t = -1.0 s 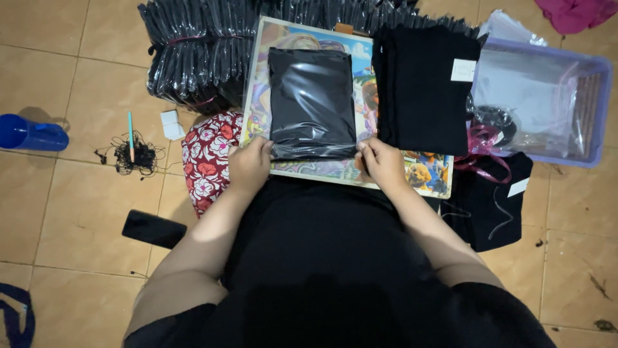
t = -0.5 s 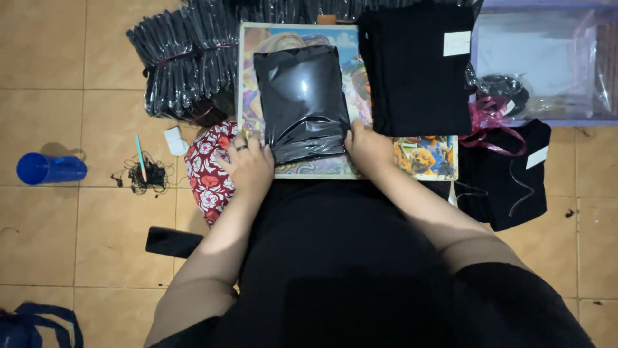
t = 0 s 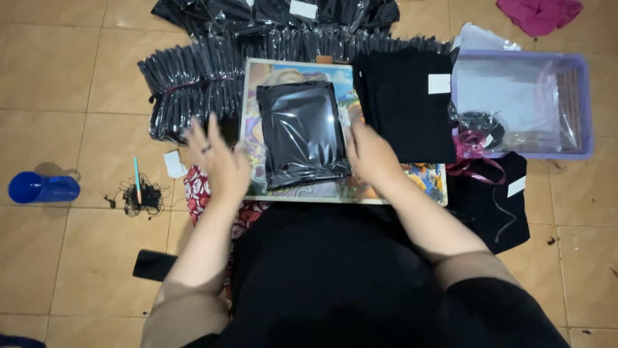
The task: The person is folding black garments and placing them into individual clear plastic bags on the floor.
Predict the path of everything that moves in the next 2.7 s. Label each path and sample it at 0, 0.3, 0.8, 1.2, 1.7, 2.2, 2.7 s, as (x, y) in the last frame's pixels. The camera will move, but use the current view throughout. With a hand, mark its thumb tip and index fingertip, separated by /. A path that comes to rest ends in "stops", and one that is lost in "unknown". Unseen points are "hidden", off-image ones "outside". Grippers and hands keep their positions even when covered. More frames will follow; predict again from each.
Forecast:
black garment in clear plastic bag: (302, 133) (298, 130) (297, 129) (298, 133) (299, 129) (245, 10) outside
left hand: (245, 149)/(223, 116) (302, 124)/(289, 93) (303, 125)/(286, 98) (290, 122)/(280, 99) (282, 120)/(274, 113) (251, 37)/(239, 1) (299, 93)/(302, 68)
right hand: (345, 142)/(347, 135) (303, 121)/(294, 102) (297, 124)/(289, 100) (298, 132)/(293, 106) (309, 155)/(307, 131) (352, 160)/(341, 158) (351, 183)/(341, 186)

